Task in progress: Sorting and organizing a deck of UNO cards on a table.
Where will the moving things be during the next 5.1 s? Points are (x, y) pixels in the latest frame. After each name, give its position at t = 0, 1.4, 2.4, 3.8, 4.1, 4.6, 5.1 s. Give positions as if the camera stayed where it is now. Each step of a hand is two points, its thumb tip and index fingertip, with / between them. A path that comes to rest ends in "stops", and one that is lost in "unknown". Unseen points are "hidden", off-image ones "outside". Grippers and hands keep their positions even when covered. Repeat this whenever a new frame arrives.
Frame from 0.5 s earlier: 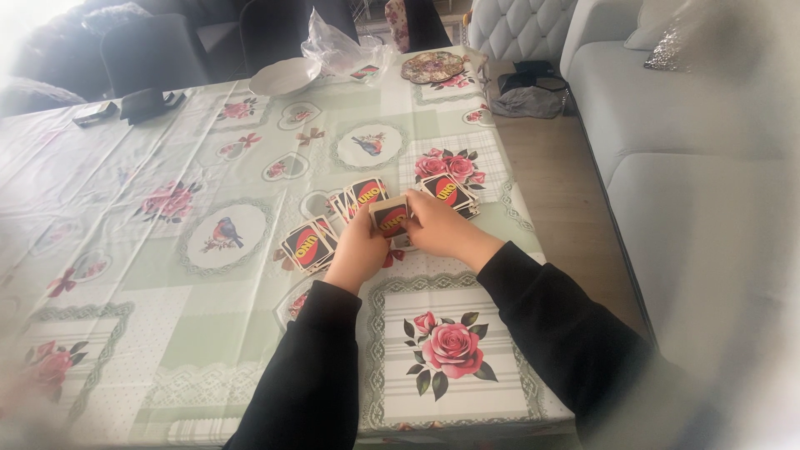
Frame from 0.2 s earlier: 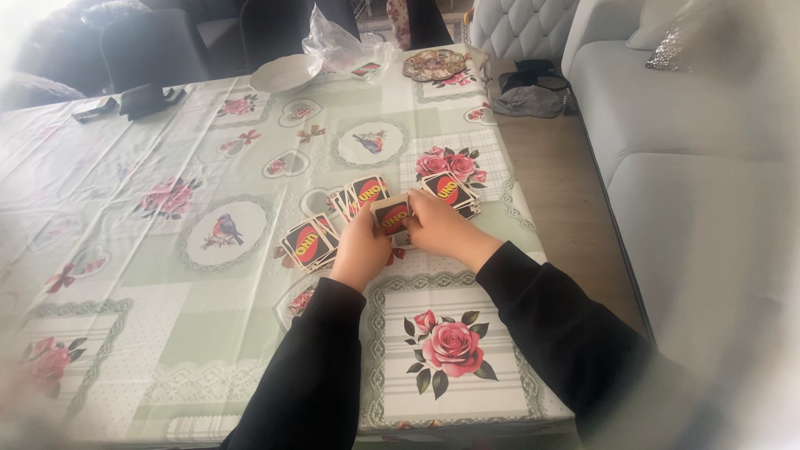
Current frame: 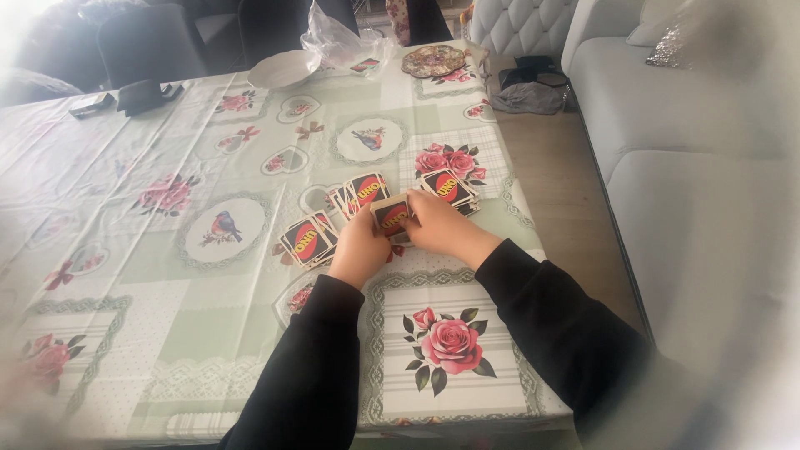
left hand: (384, 231)/(388, 211) (369, 221)/(371, 220) (374, 226)/(368, 206) (380, 233)/(371, 223) (377, 224)/(377, 218) (385, 225)/(374, 205) (391, 231)/(375, 213)
right hand: (407, 222)/(403, 208) (402, 219)/(402, 200) (405, 217)/(400, 196) (407, 231)/(401, 208) (405, 218)/(402, 202) (401, 220)/(399, 188) (401, 222)/(401, 185)

